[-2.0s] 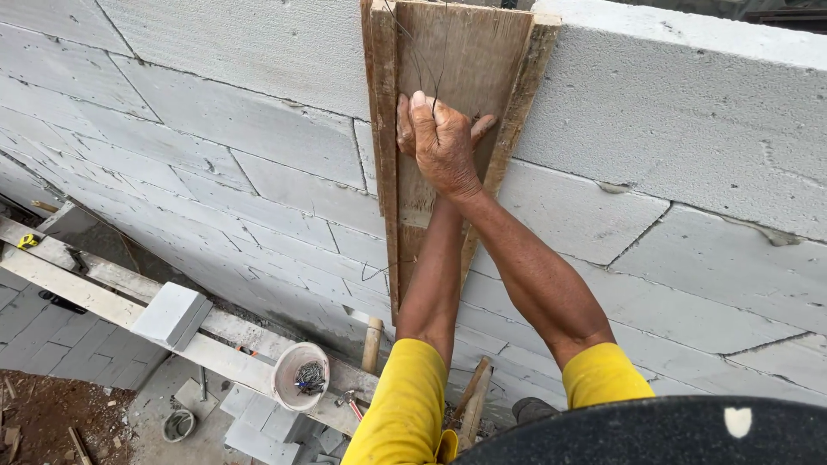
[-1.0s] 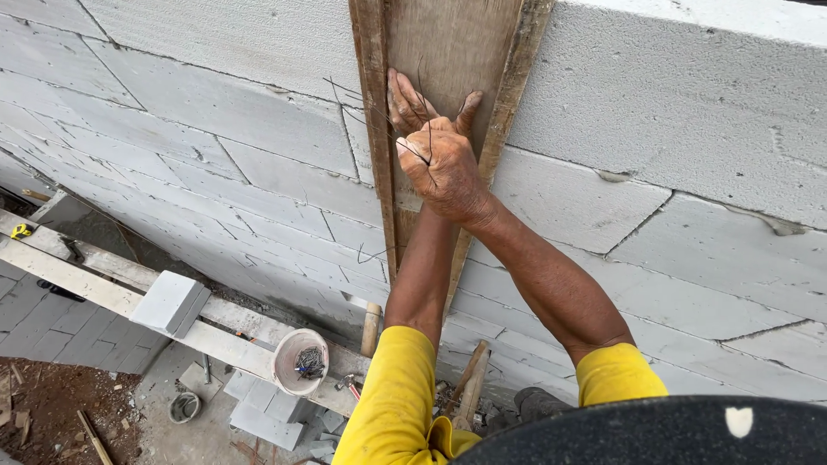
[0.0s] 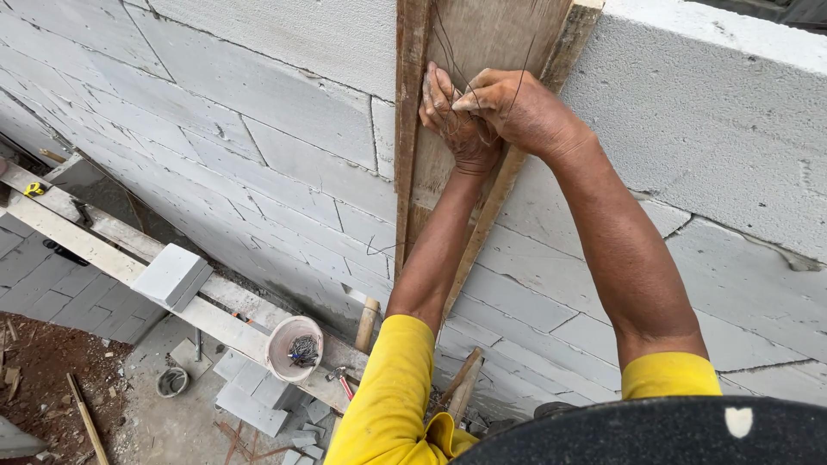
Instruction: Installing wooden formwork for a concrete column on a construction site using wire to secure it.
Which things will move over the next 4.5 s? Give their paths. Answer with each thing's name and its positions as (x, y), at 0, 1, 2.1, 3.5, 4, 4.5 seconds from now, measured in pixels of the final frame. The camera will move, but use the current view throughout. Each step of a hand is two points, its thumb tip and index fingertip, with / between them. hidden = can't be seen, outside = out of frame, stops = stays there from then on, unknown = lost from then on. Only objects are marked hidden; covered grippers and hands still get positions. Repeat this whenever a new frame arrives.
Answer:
bunch of thin tie wires: (473, 93) (486, 76) (450, 109) (468, 228) (427, 204) (391, 164)
left hand: (503, 94)/(438, 71) (482, 91)/(444, 77) (515, 95)/(443, 77) (498, 207)/(490, 191) (458, 247)/(453, 234) (500, 200)/(495, 190)
right hand: (471, 107)/(457, 102) (490, 79)/(468, 112) (450, 111)/(442, 143) (462, 212)/(460, 197) (490, 272)/(513, 246) (646, 333)/(642, 327)

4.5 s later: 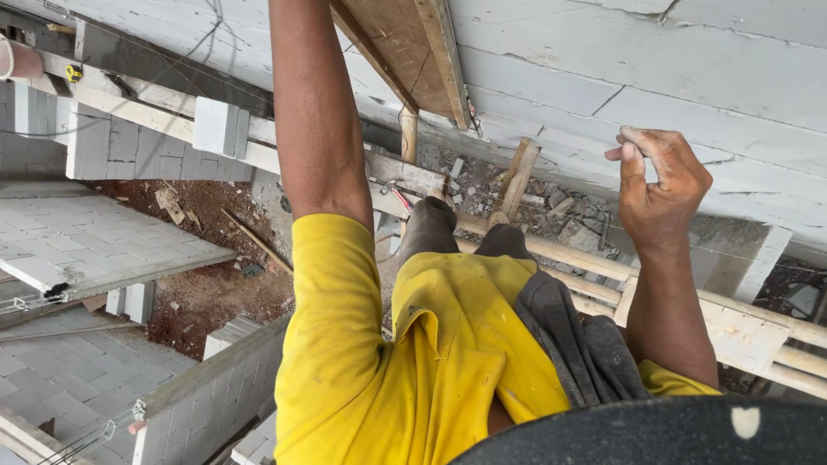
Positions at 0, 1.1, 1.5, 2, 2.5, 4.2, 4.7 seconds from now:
bunch of thin tie wires: (217, 26) outside outside outside outside outside outside
left hand: (400, 6)/outside outside outside outside outside outside outside
right hand: (627, 140)/(622, 133) outside outside outside outside outside unknown

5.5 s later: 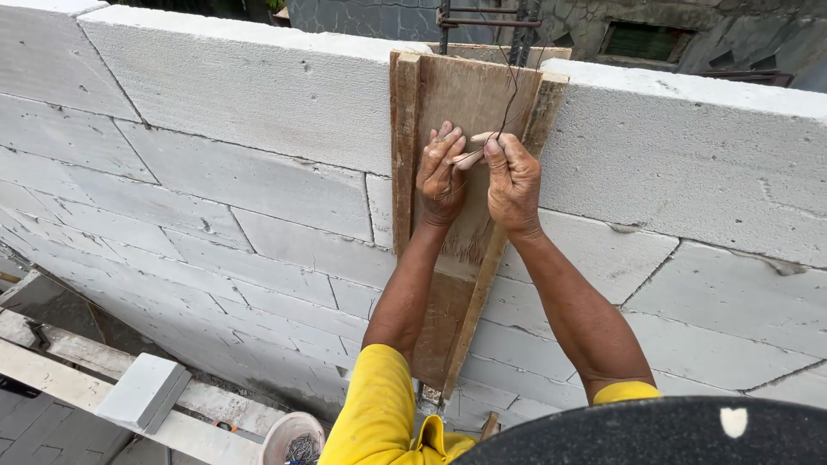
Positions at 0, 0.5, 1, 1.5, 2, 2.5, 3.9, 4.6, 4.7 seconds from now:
bunch of thin tie wires: (499, 133) (531, 128) (503, 147) (518, 140) (487, 159) (481, 149) (491, 151) stops
single tie wire: hidden hidden (437, 136) (452, 148) (455, 152) (468, 150) (460, 149) (462, 141) (459, 142)
left hand: (462, 155)/(463, 136) (463, 152)/(465, 140) (452, 155)/(458, 142) (457, 157)/(459, 162) (455, 156)/(455, 164) (469, 150)/(468, 154) (468, 139)/(463, 153) (480, 143)/(464, 142) (483, 151)/(465, 136)
right hand: (490, 142)/(475, 142) (526, 140)/(504, 138) (503, 156)/(484, 159) (505, 155)/(493, 147) (473, 172)/(471, 168) (465, 157)/(471, 162) (490, 162)/(480, 192) (459, 171)/(469, 185) (455, 171)/(466, 183)

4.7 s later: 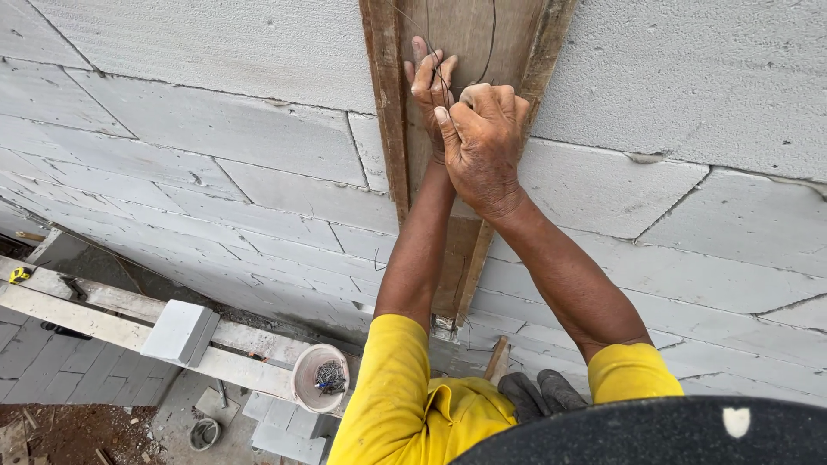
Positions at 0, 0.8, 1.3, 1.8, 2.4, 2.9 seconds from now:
bunch of thin tie wires: (478, 85) (570, 93) (611, 112) (597, 26) (608, 117) (560, 187)
single tie wire: (437, 71) (456, 85) (502, 73) (518, 70) (503, 81) (471, 82)
left hand: (474, 77)/(451, 61) (482, 88)/(476, 56) (502, 80)/(485, 84) (537, 71)/(510, 81) (530, 125)/(510, 110) (508, 170)/(502, 159)
right hand: (435, 109)/(451, 122) (498, 102)/(495, 99) (517, 108)/(517, 108) (488, 131)/(495, 121) (481, 82)/(468, 85) (467, 110)/(475, 97)

